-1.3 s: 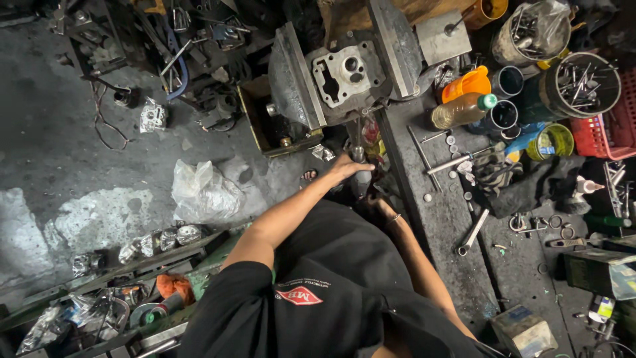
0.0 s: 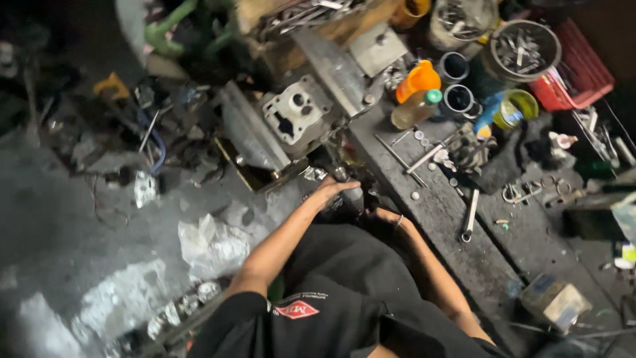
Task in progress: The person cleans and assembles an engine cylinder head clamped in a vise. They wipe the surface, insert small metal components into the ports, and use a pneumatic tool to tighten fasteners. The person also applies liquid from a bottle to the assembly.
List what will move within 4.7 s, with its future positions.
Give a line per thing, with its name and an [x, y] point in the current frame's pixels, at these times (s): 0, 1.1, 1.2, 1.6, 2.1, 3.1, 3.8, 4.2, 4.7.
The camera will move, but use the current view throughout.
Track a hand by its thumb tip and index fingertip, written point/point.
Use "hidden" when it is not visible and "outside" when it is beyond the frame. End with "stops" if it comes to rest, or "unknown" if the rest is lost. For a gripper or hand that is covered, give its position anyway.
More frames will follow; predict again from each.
left hand: [357, 184]/[355, 178] [345, 189]/[343, 186] [347, 188]/[344, 184] [349, 182]/[343, 178] [354, 186]/[339, 175] [357, 186]/[343, 173] [352, 182]/[346, 178] [351, 180]/[344, 176] [354, 179]/[344, 169]
right hand: [350, 209]/[343, 215] [352, 210]/[357, 224] [351, 213]/[358, 223] [348, 200]/[343, 203] [359, 202]/[361, 223] [367, 196]/[354, 211] [353, 210]/[349, 220] [346, 207]/[349, 225] [353, 209]/[347, 216]

